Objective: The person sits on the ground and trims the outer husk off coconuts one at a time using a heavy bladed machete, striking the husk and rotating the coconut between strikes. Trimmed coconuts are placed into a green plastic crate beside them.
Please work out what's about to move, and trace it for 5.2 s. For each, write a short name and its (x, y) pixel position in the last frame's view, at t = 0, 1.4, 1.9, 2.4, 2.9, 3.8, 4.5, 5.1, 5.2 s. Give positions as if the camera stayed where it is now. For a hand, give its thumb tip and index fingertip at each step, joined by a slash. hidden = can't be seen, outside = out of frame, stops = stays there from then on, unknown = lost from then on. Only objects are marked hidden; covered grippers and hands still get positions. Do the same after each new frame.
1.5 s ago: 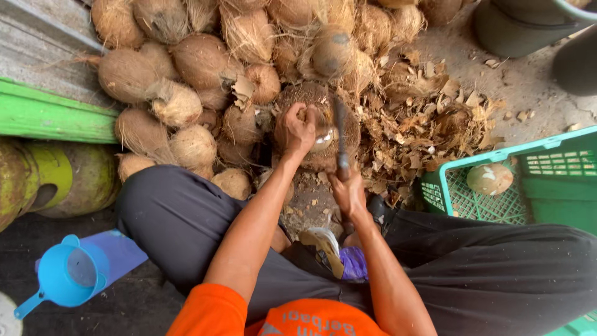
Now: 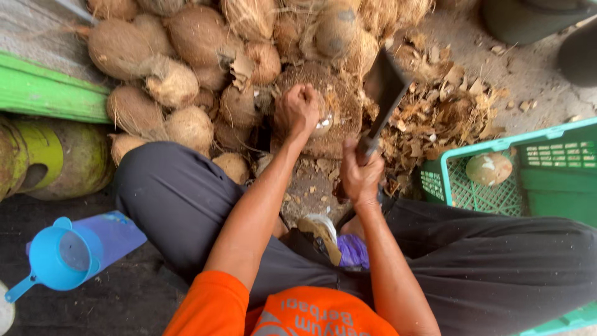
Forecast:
heavy machete with wooden handle: (375, 131) (334, 138) (343, 136) (346, 137) (343, 141) (365, 125) (333, 144) (345, 136) (352, 127)
partly shelled coconut with white patches: (312, 114) (296, 117) (309, 114) (309, 119) (309, 119) (304, 121) stops
left hand: (311, 86)/(308, 97) (298, 92)/(289, 95) (310, 93)/(300, 94) (310, 96)/(299, 96) (311, 97)/(297, 94) (302, 103)/(294, 97) (298, 98)/(291, 93) stops
right hand: (344, 147)/(345, 164) (318, 157)/(327, 169) (333, 153)/(339, 166) (333, 152)/(338, 162) (332, 155)/(336, 161) (339, 149)/(342, 162) (323, 158)/(326, 171) (330, 155)/(334, 165) (333, 150)/(337, 163)

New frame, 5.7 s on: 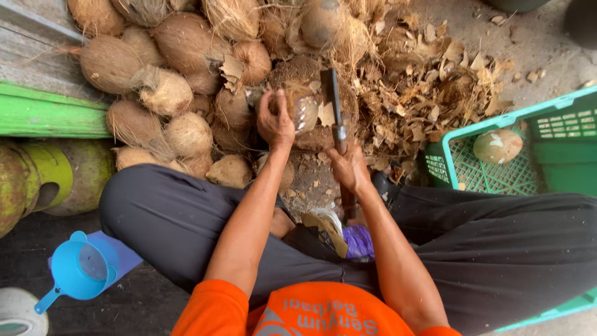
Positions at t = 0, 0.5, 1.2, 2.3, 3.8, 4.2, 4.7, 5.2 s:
heavy machete with wooden handle: (339, 125) (315, 139) (357, 117) (327, 112) (345, 115) (332, 110) (344, 110) (330, 123)
partly shelled coconut with white patches: (295, 108) (274, 98) (291, 107) (292, 104) stops
left hand: (278, 90)/(274, 91) (286, 94)/(242, 89) (311, 96)/(284, 77) (281, 69)/(287, 83) (284, 63)/(284, 69) (283, 66)/(288, 73) (283, 67)/(287, 75) (288, 73)/(289, 75)
right hand: (326, 151)/(331, 160) (308, 159)/(318, 168) (348, 141)/(351, 143) (320, 139)/(325, 152) (328, 133)/(334, 146) (321, 134)/(330, 145) (320, 133)/(327, 149) (323, 141)/(323, 149)

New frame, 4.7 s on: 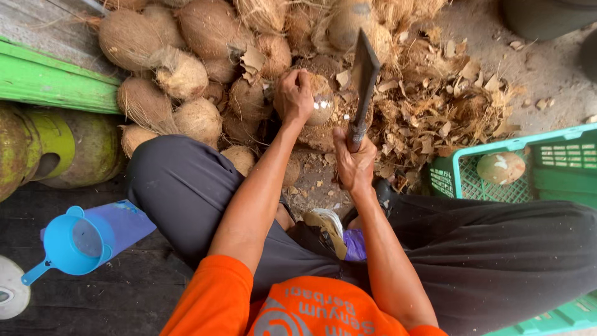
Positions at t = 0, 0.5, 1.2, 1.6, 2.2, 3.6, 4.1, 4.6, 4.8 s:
heavy machete with wooden handle: (360, 118) (343, 129) (344, 134) (363, 126) (352, 120) (361, 124) (371, 123) (376, 118) (342, 133)
partly shelled coconut with white patches: (311, 101) (309, 103) (311, 106) (313, 104) (313, 106) (311, 110) (306, 111) stops
left hand: (303, 67)/(305, 75) (308, 74)/(307, 76) (314, 81)/(301, 81) (308, 71)/(307, 85) (306, 78)/(305, 86) (306, 83)/(302, 89) (309, 82)/(296, 82) (304, 85)/(295, 89) (304, 86)/(295, 88)
right hand: (333, 137)/(337, 154) (334, 146)/(332, 153) (327, 152)/(335, 165) (340, 145)/(342, 157) (335, 142)/(339, 156) (339, 142)/(342, 159) (356, 141)/(358, 147) (346, 140)/(346, 156) (332, 145)/(336, 158)

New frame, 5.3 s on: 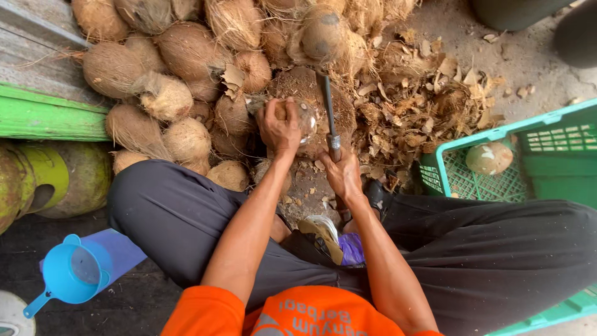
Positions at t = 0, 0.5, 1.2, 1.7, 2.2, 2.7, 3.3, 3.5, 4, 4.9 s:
heavy machete with wooden handle: (333, 133) (333, 133) (345, 129) (365, 120) (332, 134) (326, 138) (336, 134) (345, 130) (341, 122) (334, 135)
left hand: (291, 99)/(282, 101) (286, 95)/(280, 102) (291, 98)/(279, 103) (285, 88)/(289, 102) (286, 93)/(287, 104) (286, 93)/(288, 104) (286, 95)/(287, 103) (284, 95)/(287, 103) (283, 97)/(286, 105) (280, 101)/(282, 103)
right hand: (320, 151)/(326, 164) (322, 153)/(329, 163) (329, 149)/(334, 163) (333, 146)/(336, 160) (322, 151)/(325, 163) (316, 153)/(322, 166) (322, 151)/(326, 165) (325, 147)/(331, 163) (322, 146)/(328, 164) (320, 155)/(323, 164)

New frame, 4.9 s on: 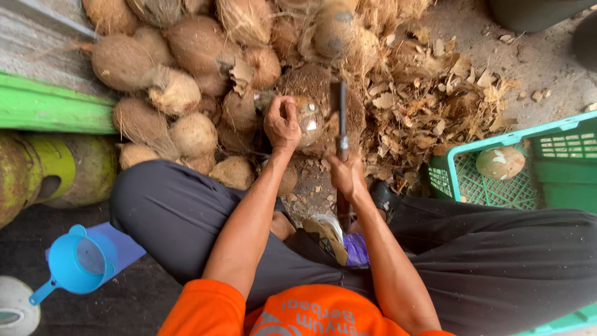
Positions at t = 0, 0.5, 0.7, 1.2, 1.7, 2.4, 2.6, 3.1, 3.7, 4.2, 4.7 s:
heavy machete with wooden handle: (342, 134) (337, 139) (349, 130) (349, 130) (334, 137) (328, 144) stops
left hand: (290, 97)/(291, 100) (284, 97)/(286, 99) (280, 100)/(286, 104) (295, 95)/(287, 96) (296, 97)/(285, 96) (299, 100)/(288, 96) (297, 99)/(288, 94) (295, 99)/(288, 94) (289, 100)/(279, 98) stops
right hand: (328, 154)/(330, 163) (325, 156)/(329, 168) (328, 151)/(334, 167) (331, 149)/(334, 160) (321, 155)/(327, 167) (320, 157)/(325, 169) (321, 159)/(323, 167) (320, 158)/(324, 169) (319, 162)/(322, 170) (321, 161)/(323, 170) (313, 162)/(317, 172)

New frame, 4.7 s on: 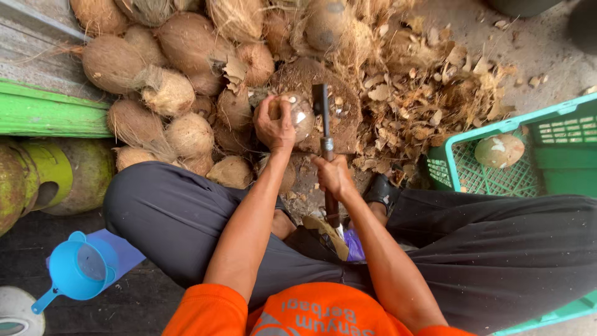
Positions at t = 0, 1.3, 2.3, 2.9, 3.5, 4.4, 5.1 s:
heavy machete with wooden handle: (327, 137) (346, 117) (316, 137) (344, 113) (323, 134) (333, 118) (322, 137)
left hand: (283, 96)/(274, 95) (280, 86)/(278, 96) (275, 88)/(269, 102) (275, 86)/(269, 102) (274, 88)/(267, 103) (271, 87)/(265, 102) (277, 84)/(269, 100)
right hand: (310, 159)/(314, 169) (324, 144)/(331, 163) (313, 149)/(316, 159) (322, 141)/(328, 156) (314, 152)/(317, 161) (318, 144)/(326, 160) (308, 153)/(316, 166)

